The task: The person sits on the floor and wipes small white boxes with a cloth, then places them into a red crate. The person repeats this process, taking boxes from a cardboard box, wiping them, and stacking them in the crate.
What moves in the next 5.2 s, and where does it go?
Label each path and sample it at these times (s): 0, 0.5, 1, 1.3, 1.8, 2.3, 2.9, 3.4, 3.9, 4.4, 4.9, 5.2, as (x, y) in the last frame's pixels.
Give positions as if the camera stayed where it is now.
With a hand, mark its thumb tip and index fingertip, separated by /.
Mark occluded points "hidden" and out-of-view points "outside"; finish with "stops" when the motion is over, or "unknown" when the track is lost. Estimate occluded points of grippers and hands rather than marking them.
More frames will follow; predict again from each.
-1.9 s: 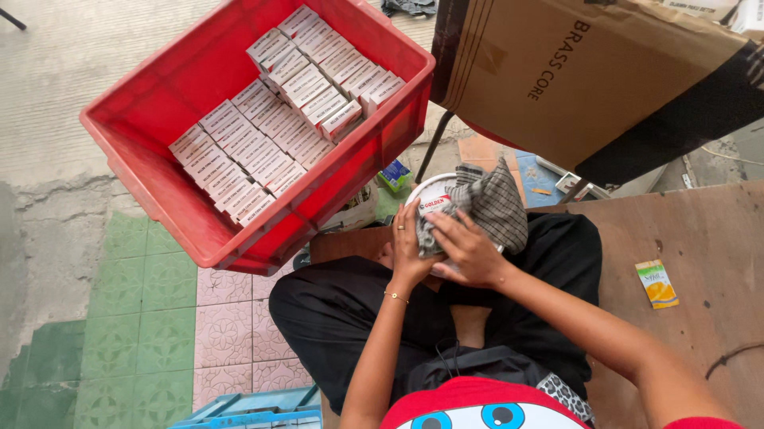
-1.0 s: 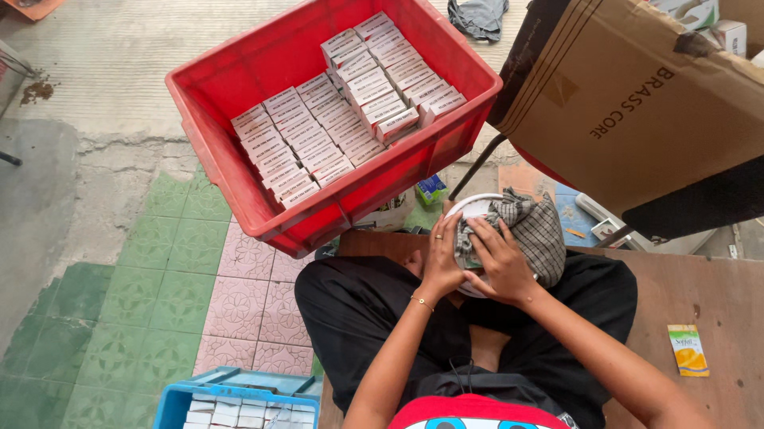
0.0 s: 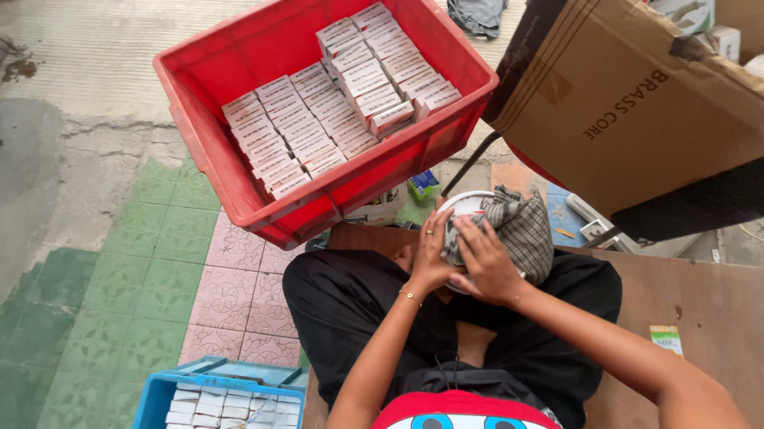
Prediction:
right hand: (446, 275)/(456, 236) (466, 257)/(477, 224) (452, 271)/(463, 232) (453, 282)/(462, 243) (462, 262)/(468, 228) (461, 266)/(464, 228) (463, 250)/(464, 217) (460, 270)/(459, 237) (461, 250)/(466, 218) (460, 255)/(465, 223) (464, 255)/(465, 226) (461, 267)/(467, 229)

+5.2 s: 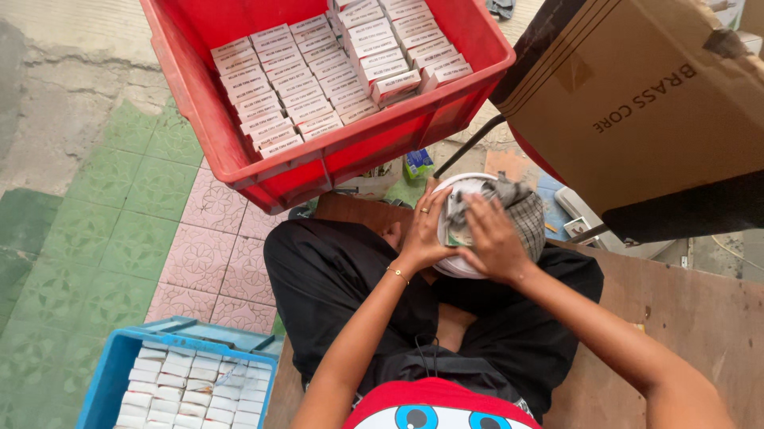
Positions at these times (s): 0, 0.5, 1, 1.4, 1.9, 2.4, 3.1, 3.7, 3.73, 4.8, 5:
small white Golden box: (457, 223) (465, 211) (455, 225) (455, 223) (458, 224) (465, 209) (463, 210) (460, 223) (466, 212) (465, 211) (459, 225)
right hand: (453, 249)/(463, 211) (450, 258)/(457, 222) (449, 237)/(458, 204) (452, 236)/(465, 204) (456, 243)/(468, 207) (447, 269)/(453, 229) (445, 278)/(451, 235) (453, 250)/(464, 212) (452, 255)/(462, 215) (451, 263)/(458, 225) (455, 242)/(467, 204)

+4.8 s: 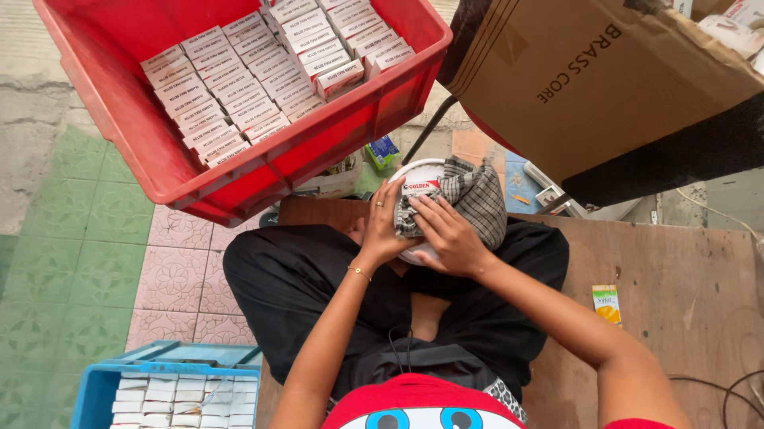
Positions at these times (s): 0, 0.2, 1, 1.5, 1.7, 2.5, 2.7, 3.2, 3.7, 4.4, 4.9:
grey checkered cloth: (475, 198) (479, 193) (469, 198) (478, 192) (468, 199) (478, 190) (467, 189) (465, 182) (462, 188) (457, 191) (456, 182)
small white Golden box: (420, 200) (415, 215) (418, 198) (415, 211) (417, 197) (415, 211) (420, 201) (413, 213) (419, 200) (419, 199) (414, 212)
right hand: (409, 256)/(413, 215) (410, 234)/(419, 194) (401, 268)/(408, 223) (416, 230)/(427, 194) (395, 262)/(403, 220) (418, 228)/(430, 195) (401, 250)/(412, 212) (412, 225)/(424, 190) (399, 274)/(410, 230) (397, 262)/(404, 224) (404, 233)/(419, 194)

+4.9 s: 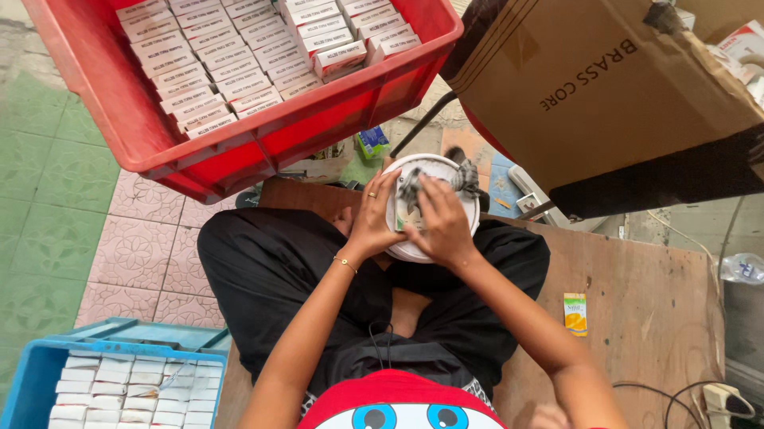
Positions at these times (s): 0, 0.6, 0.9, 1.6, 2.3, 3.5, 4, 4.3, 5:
grey checkered cloth: (456, 180) (464, 173) (458, 186) (452, 187) (462, 199) (467, 194) (475, 185) (477, 189) (464, 196)
small white Golden box: (408, 207) (412, 203) (416, 198) (414, 196) (418, 202) (411, 205) (421, 214) (421, 215) (406, 212)
left hand: (415, 238)/(401, 172) (412, 239)/(401, 171) (415, 238)/(401, 173) (407, 242)/(401, 174) (407, 235)/(420, 161) (408, 247)/(422, 176) (415, 248)/(437, 178) (417, 249)/(436, 179) (412, 249)/(410, 176)
right hand: (398, 228)/(416, 189) (412, 235)/(420, 203) (399, 257)/(405, 219) (387, 249)/(396, 219) (436, 228)/(444, 218) (416, 268)/(404, 234) (437, 238)/(428, 204) (439, 235)/(425, 205) (422, 256)/(414, 224)

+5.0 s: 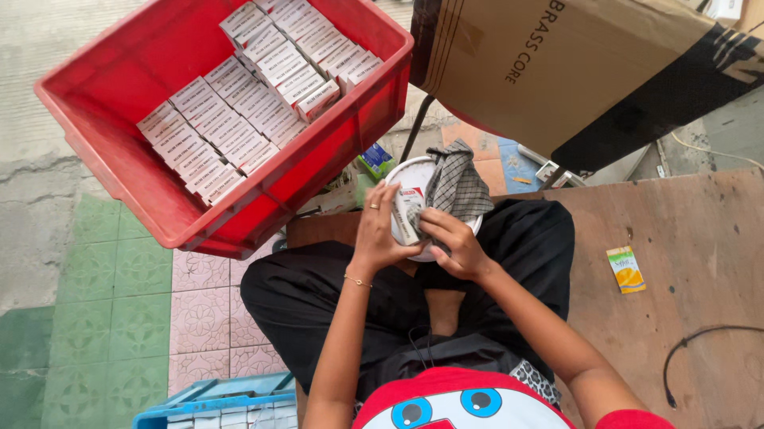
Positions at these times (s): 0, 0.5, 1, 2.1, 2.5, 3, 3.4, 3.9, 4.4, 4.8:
grey checkered cloth: (456, 186) (458, 179) (458, 177) (458, 176) (463, 169) (463, 174) (463, 178) (467, 178) (465, 177) (458, 183)
small white Golden box: (407, 216) (405, 216) (403, 216) (407, 207) (405, 207) (408, 208) (415, 206) (420, 203) (414, 211) (406, 215)
left hand: (423, 248)/(400, 183) (425, 247)/(391, 185) (425, 243)/(392, 185) (423, 246)/(391, 185) (421, 239)/(392, 183) (422, 251)/(391, 183) (431, 238)/(399, 171) (431, 240)/(412, 166) (428, 245)/(415, 175) (426, 248)/(412, 177)
right hand: (433, 251)/(419, 225) (402, 246)/(405, 203) (412, 228)/(404, 195) (394, 237)/(396, 197) (407, 220)/(412, 184) (389, 247)/(399, 203) (435, 213)/(434, 209) (431, 230)/(430, 212) (415, 241)/(408, 197) (419, 245)/(397, 220)

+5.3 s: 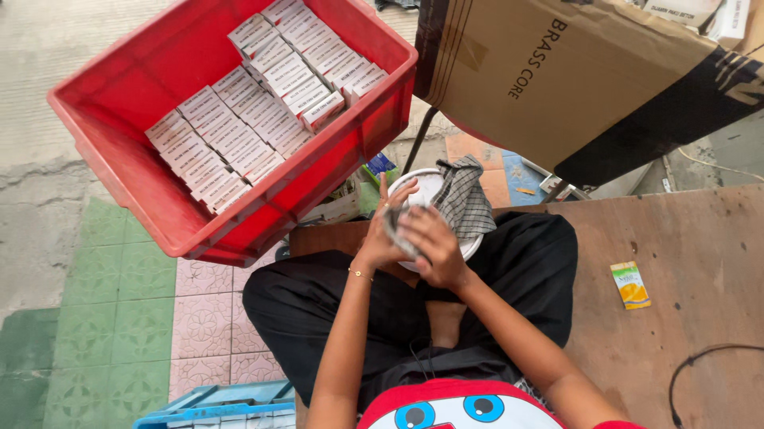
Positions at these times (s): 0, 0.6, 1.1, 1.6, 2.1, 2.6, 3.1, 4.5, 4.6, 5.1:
grey checkered cloth: (461, 200) (460, 202) (455, 203) (463, 201) (464, 204) (455, 221) stops
small white Golden box: (403, 229) (405, 229) (407, 221) (407, 215) (411, 217) (360, 216) (340, 100) (324, 107) stops
left hand: (432, 256)/(420, 189) (429, 254)/(413, 193) (437, 245)/(409, 183) (424, 271)/(384, 205) (411, 251)/(387, 203) (392, 235)/(325, 210) (367, 148)/(297, 108) (323, 138)/(310, 110) (320, 138)/(307, 109) (319, 143)/(308, 113)
right hand: (417, 264)/(397, 229) (418, 252)/(400, 225) (451, 239)/(428, 211) (395, 260)/(394, 222) (396, 264)/(390, 252) (430, 233)/(420, 224) (392, 114)/(378, 92) (359, 132)/(347, 126) (354, 129)/(350, 132) (342, 139)/(337, 139)

